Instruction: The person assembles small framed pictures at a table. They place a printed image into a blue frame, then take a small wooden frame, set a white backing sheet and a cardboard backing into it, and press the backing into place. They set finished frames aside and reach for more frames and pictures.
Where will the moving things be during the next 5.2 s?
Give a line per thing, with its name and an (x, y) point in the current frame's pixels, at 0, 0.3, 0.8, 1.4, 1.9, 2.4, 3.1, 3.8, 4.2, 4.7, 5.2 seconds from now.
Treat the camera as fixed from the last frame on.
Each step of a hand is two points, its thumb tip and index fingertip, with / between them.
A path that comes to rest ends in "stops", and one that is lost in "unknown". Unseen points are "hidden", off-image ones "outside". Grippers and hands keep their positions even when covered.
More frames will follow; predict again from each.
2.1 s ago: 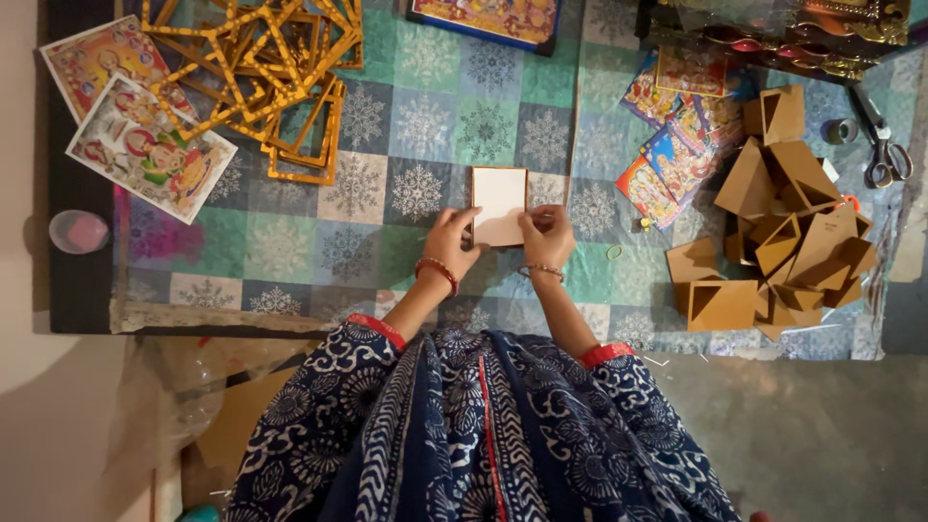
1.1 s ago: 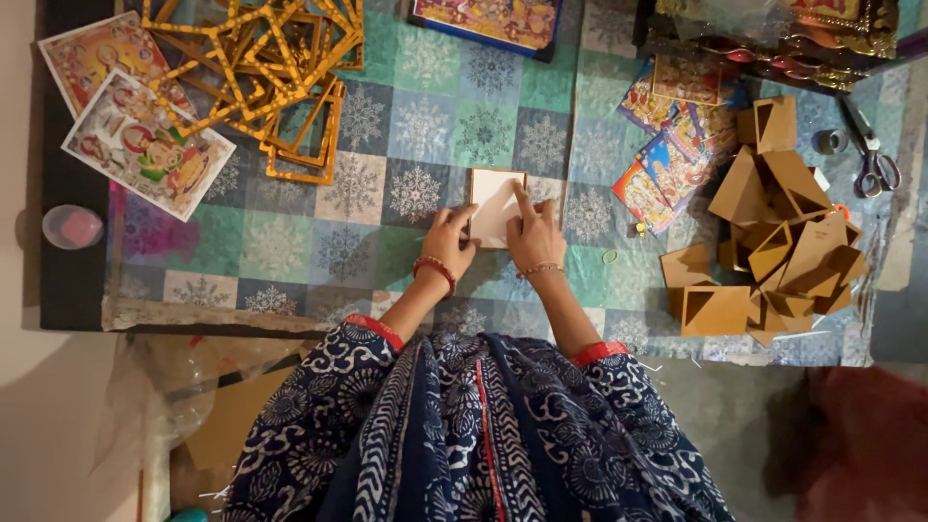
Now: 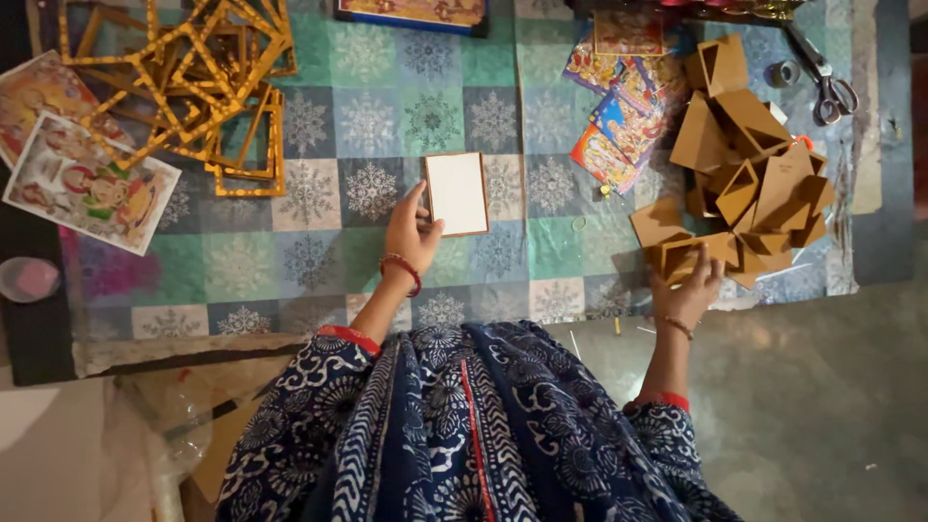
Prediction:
small wooden frame with white-backed picture: (457, 194) (455, 192) (451, 163) (459, 180) (465, 194) (464, 197) (465, 196) (466, 182) stops
brown cardboard backing with stand: (697, 257) (702, 247) (485, 205) (470, 212) (463, 198) (462, 196) (462, 196) (463, 180) stops
left hand: (441, 222)/(422, 183) (440, 220)/(419, 181) (464, 203)/(446, 170) (441, 169)/(437, 149) (434, 168)/(455, 151) (437, 169)/(457, 154) (452, 170)/(457, 149) (460, 207)/(451, 189) (450, 209)/(442, 193) (454, 213)/(442, 193) (462, 216)/(438, 193)
right hand: (650, 267)/(703, 244) (672, 258)/(679, 254) (526, 236)/(524, 216) (481, 251)/(486, 231) (472, 235)/(475, 221) (469, 234)/(476, 222) (480, 233)/(484, 204) (492, 207)/(491, 194) (486, 207)/(482, 198) (481, 214)/(483, 198) (474, 211)/(476, 203)

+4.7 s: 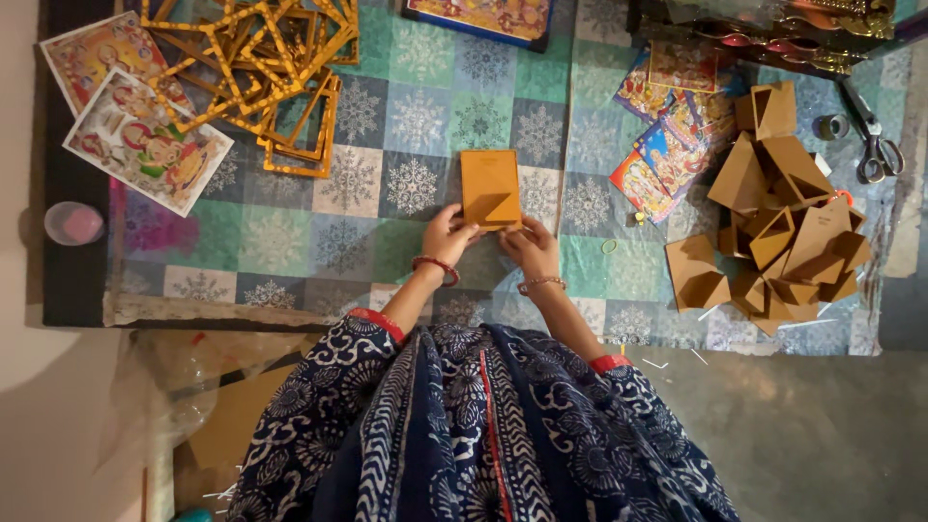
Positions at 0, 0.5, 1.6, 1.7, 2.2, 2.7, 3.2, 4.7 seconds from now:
small wooden frame with white-backed picture: (490, 190) (492, 188) (508, 210) (500, 214) (501, 212) (495, 211) (497, 189) outside
brown cardboard backing with stand: (490, 188) (492, 187) (508, 212) (500, 216) (500, 213) (495, 213) (497, 189) hidden
left hand: (482, 219)/(473, 197) (489, 222)/(469, 197) (485, 203)/(479, 191) (489, 190)/(483, 181) (483, 176)/(490, 171) (477, 176)/(475, 166) (472, 181)/(466, 161) outside
right hand: (509, 223)/(512, 208) (502, 220)/(505, 212) (519, 194)/(522, 185) (512, 197)/(516, 187) (530, 193)/(518, 192) (536, 190)/(524, 194) (513, 195)/(516, 181) (471, 251)/(476, 214)

